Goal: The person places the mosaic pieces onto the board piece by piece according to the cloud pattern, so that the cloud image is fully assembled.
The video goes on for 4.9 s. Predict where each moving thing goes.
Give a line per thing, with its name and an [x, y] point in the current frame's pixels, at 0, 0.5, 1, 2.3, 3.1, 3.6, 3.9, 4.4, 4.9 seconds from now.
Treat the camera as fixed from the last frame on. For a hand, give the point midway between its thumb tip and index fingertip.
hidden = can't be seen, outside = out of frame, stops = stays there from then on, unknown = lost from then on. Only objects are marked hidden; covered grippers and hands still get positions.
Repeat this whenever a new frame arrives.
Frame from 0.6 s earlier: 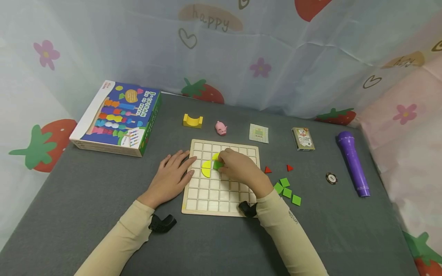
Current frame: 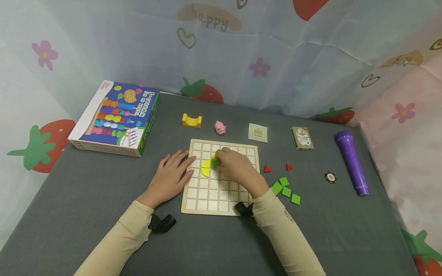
green square tile: [284, 181] [284, 181] hidden [283, 180] [253, 167] [227, 166] stops
right hand: [214, 164] [223, 162] [260, 167] [276, 176] [250, 167] [225, 165] [223, 164] [222, 164] [248, 161]

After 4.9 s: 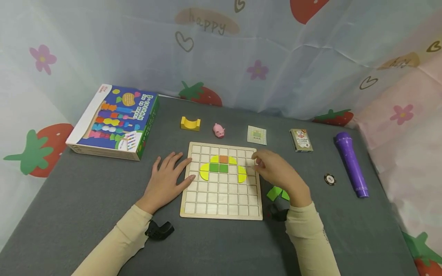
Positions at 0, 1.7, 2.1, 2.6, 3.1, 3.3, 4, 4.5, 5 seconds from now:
green square tile: hidden [290, 189] [258, 173] [235, 169] stops
green square tile: [285, 195] [285, 195] [285, 195] [285, 195] [285, 195] [285, 195] [285, 195] [281, 187] [282, 183]
right hand: [247, 163] [282, 185] [253, 174] [232, 170] [230, 170] [230, 170] [260, 168] [274, 183] [275, 180]

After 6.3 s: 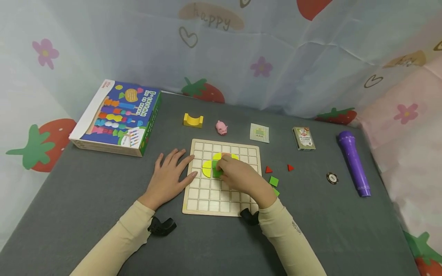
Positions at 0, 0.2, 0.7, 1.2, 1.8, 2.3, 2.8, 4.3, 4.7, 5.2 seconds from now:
green square tile: [274, 181] [274, 181] [274, 181] [274, 181] [274, 181] [274, 178] [267, 176] [226, 174] stops
right hand: [217, 172] [217, 173] [216, 174] [229, 171] [269, 176] [269, 175] [262, 176] [225, 175] [228, 173] [264, 182]

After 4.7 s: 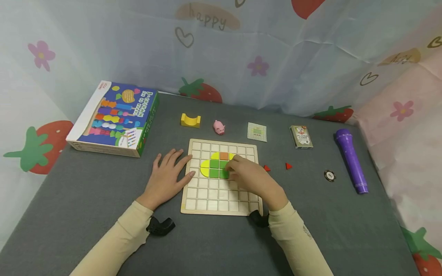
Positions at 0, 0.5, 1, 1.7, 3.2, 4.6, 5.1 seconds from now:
green square tile: hidden [272, 192] [273, 188] [245, 175] [233, 174] stops
red triangle tile: [289, 166] [289, 166] [289, 166] [289, 166] hidden [256, 167] [217, 179]
right hand: [226, 173] [262, 181] [265, 187] [244, 176] [261, 160] [251, 164] [217, 175]

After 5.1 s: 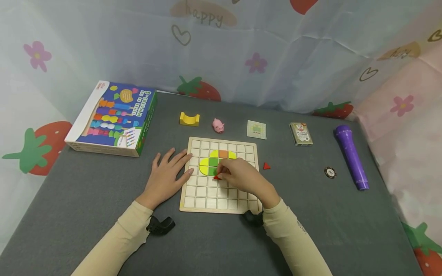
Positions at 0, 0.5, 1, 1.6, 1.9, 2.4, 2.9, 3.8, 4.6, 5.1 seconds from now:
red triangle tile: [272, 206] [272, 206] [272, 206] [272, 206] [272, 206] [271, 205] [258, 191] [222, 182] stops
right hand: [217, 173] [210, 178] [209, 179] [238, 174] [260, 188] [263, 200] [252, 188] [219, 178] [218, 179] [233, 168]

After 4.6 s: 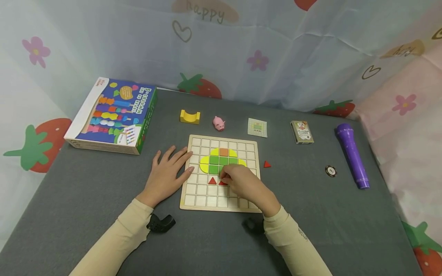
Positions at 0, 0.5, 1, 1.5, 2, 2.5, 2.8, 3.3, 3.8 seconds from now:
red triangle tile: [267, 165] [267, 165] [267, 165] [266, 165] [264, 164] [250, 171] [235, 179] [233, 182] [233, 183]
right hand: [218, 178] [234, 166] [263, 162] [262, 164] [258, 164] [246, 167] [234, 174] [229, 178] [228, 178]

